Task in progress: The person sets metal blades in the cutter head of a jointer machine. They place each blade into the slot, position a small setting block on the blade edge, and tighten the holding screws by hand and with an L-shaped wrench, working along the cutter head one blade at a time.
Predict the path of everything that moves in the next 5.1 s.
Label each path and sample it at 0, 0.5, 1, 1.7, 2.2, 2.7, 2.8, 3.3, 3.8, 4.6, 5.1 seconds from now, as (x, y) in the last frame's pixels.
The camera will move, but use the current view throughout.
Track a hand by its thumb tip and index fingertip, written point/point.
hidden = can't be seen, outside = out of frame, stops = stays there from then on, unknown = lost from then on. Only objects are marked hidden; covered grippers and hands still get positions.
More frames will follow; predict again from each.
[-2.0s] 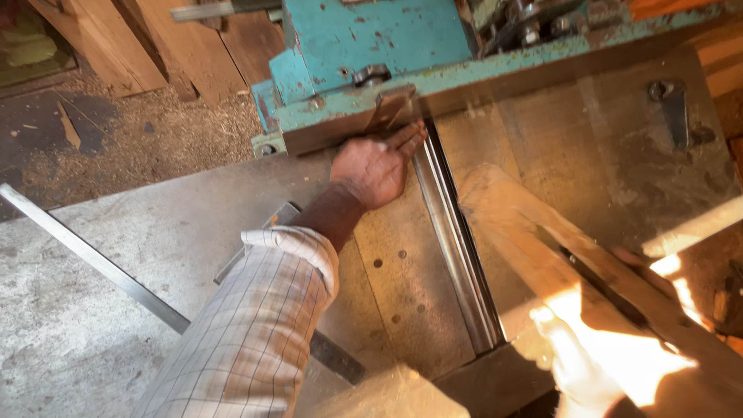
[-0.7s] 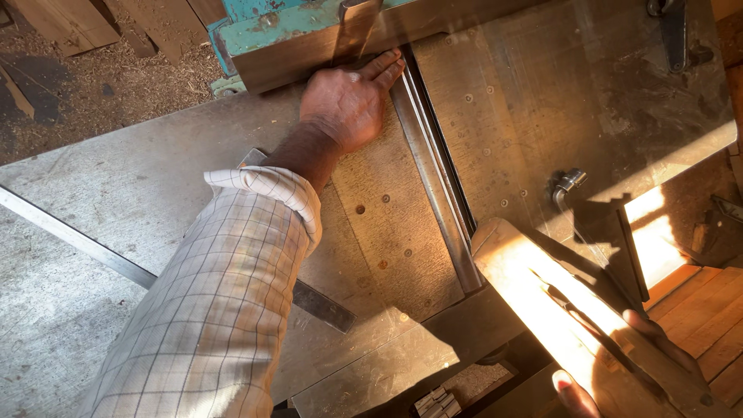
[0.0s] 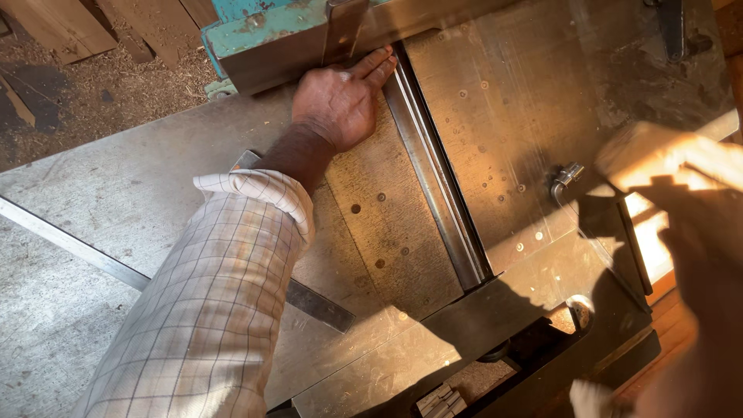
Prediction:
oblong slotted wooden board: (685, 163) (566, 102) (578, 104) stops
steel try square: (304, 298) (304, 298) (304, 298) (293, 314) (364, 344) (385, 324) (386, 317) (385, 318) (383, 313) (301, 230) (293, 121)
round metal spindle flange: hidden hidden (488, 340) (480, 329) (475, 320) (475, 313) (468, 314) (477, 313) (476, 315) (482, 312) (483, 312)
left hand: (363, 91)/(392, 55) (363, 94)/(387, 58) (362, 93)/(384, 55) (246, 235)/(211, 223) (317, 311)/(306, 302) (345, 300)/(329, 286) (345, 299)/(328, 285) (344, 300)/(331, 279) (344, 300)/(333, 277) (265, 215)/(253, 210) (263, 102)/(238, 75)
right hand: (624, 239)/(693, 191) (557, 127)/(592, 79) (461, 358)/(513, 327) (460, 348)/(486, 340) (456, 341)/(482, 336) (455, 331)/(482, 325) (453, 329)/(489, 314) (459, 334)/(479, 329) (454, 329)/(491, 317) (466, 335)/(472, 320) (469, 332)/(481, 320)

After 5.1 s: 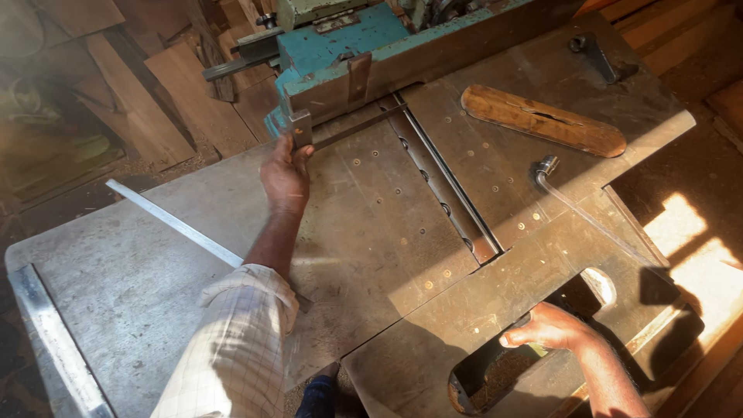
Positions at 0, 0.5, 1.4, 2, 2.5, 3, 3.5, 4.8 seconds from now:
oblong slotted wooden board: (542, 120) (542, 120) (542, 120) (542, 120) (536, 124) (597, 70) (532, 133) (529, 108)
steel try square: (333, 138) (333, 132) (327, 143) (309, 241) (349, 256) stops
left hand: (310, 146)/(295, 130) (310, 147)/(292, 122) (303, 154)/(285, 134) (297, 188)/(292, 170) (372, 143)/(395, 110) (379, 135)/(398, 111) (382, 132)/(399, 111) (371, 140)/(395, 114)
right hand: (508, 342)/(520, 335) (495, 341)/(536, 321) (505, 342)/(532, 341) (502, 342)/(520, 337) (548, 149)/(547, 107) (550, 112)/(594, 52) (483, 168)/(515, 115) (540, 171)/(565, 138)

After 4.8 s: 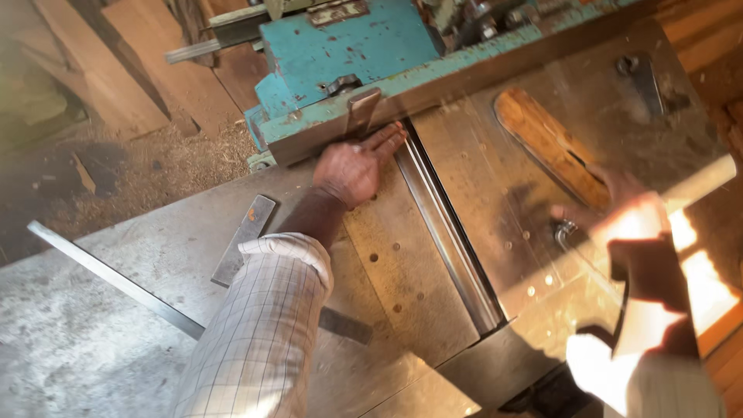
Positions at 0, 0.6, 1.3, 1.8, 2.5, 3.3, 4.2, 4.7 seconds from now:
oblong slotted wooden board: (563, 157) (576, 165) stops
steel try square: (330, 320) (265, 286) (311, 211) (318, 185) (321, 181) (323, 177) (348, 282) (410, 345)
round metal spindle flange: hidden (504, 383) (505, 372) (508, 370) (506, 374) (505, 374) (503, 370) (503, 368)
left hand: (369, 161)/(400, 131) (265, 216)/(229, 198) (270, 211)/(257, 188) (276, 187)/(273, 157) (284, 184)/(262, 142) (290, 184)/(266, 140) (322, 288)/(320, 283) (363, 368)/(364, 350)
right hand: (559, 221)/(593, 184) (481, 397)/(528, 373) (487, 394)/(503, 378) (498, 389)/(518, 389) (489, 379)/(513, 372) (491, 383)/(514, 358) (493, 387)/(501, 387) (490, 388)/(499, 384)

